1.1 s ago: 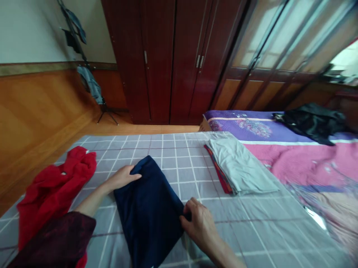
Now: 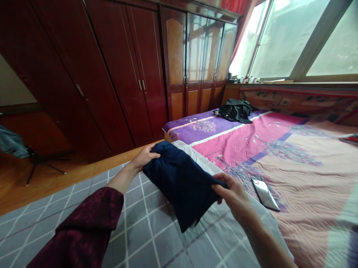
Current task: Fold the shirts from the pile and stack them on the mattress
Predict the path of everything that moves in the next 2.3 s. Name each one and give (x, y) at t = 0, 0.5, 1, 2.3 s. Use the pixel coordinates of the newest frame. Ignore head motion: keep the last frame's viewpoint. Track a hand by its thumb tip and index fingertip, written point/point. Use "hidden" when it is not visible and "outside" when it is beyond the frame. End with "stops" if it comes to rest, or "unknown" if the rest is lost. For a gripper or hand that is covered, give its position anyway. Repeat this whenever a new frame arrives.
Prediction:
folded navy blue garment: (182, 182) (193, 169) stops
left hand: (163, 155)/(163, 148) (185, 173)/(184, 166) (204, 198)/(201, 180) (187, 158)/(184, 151)
right hand: (212, 184)/(211, 179) (212, 175)/(213, 171) (197, 163)/(195, 155) (181, 176)/(184, 162)

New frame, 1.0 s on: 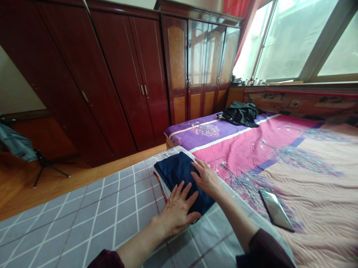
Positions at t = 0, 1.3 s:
left hand: (200, 216)/(199, 193) (186, 166)/(183, 158)
right hand: (195, 173)/(193, 164) (177, 187)/(181, 171)

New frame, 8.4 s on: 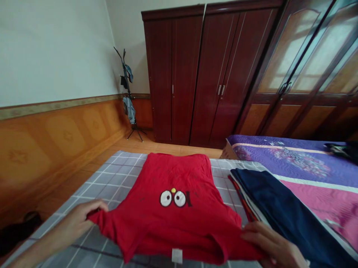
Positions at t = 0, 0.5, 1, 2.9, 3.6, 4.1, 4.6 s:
red T-shirt with cartoon eyes: (173, 205) (174, 212) (175, 219) (170, 208) (179, 209) (178, 210) (176, 214)

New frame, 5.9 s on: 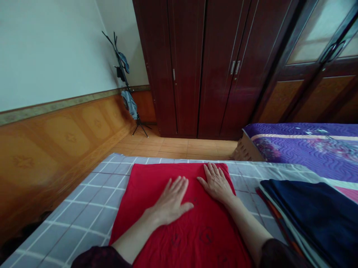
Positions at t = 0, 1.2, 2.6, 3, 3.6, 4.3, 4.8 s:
red T-shirt with cartoon eyes: (185, 223) (185, 223) (185, 223) (183, 226) (177, 229) (172, 250) (172, 250)
left hand: (186, 201)/(183, 179) (150, 220)/(147, 199) unknown
right hand: (198, 178)/(205, 166) (187, 188)/(190, 173) (225, 175)/(229, 172) (226, 173)/(230, 170) (221, 168)/(226, 165) (231, 190)/(235, 188) outside

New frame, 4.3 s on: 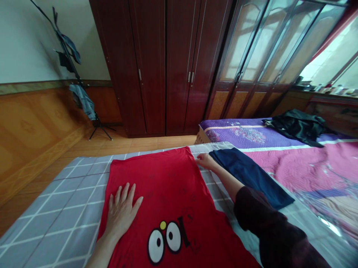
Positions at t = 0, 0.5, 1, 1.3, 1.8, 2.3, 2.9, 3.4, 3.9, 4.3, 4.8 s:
red T-shirt with cartoon eyes: (161, 210) (161, 210) (161, 210) (162, 210) (163, 210) (162, 209) (163, 209) (163, 222) stops
right hand: (194, 161)/(197, 160) (210, 203)/(212, 204) (210, 202)/(208, 205) (210, 203)/(212, 207) (219, 195)/(218, 197) (206, 180)/(204, 181) (211, 179)/(211, 180) (198, 175)/(196, 169) (191, 198)/(191, 180) (192, 195)/(193, 179) (192, 195)/(193, 180)

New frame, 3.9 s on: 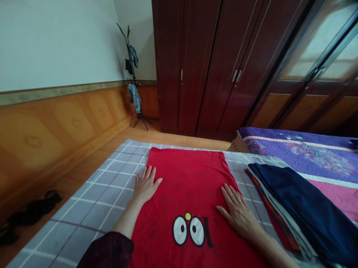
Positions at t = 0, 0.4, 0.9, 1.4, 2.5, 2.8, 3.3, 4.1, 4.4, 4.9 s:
left hand: (159, 179)/(153, 168) (177, 183)/(175, 169) (166, 154)/(158, 149) outside/(190, 225) (135, 247)/(134, 229) (178, 266)/(183, 246) (246, 233)/(251, 219) (241, 229)/(247, 218) (244, 232)/(247, 217) (251, 244)/(250, 219)
right hand: (219, 205)/(221, 187) (221, 203)/(224, 188) (221, 203)/(224, 188) (205, 228)/(203, 203) (268, 267)/(266, 249) (263, 259)/(263, 258) outside (255, 258)/(253, 255) (277, 250)/(276, 260) (271, 235)/(268, 243)

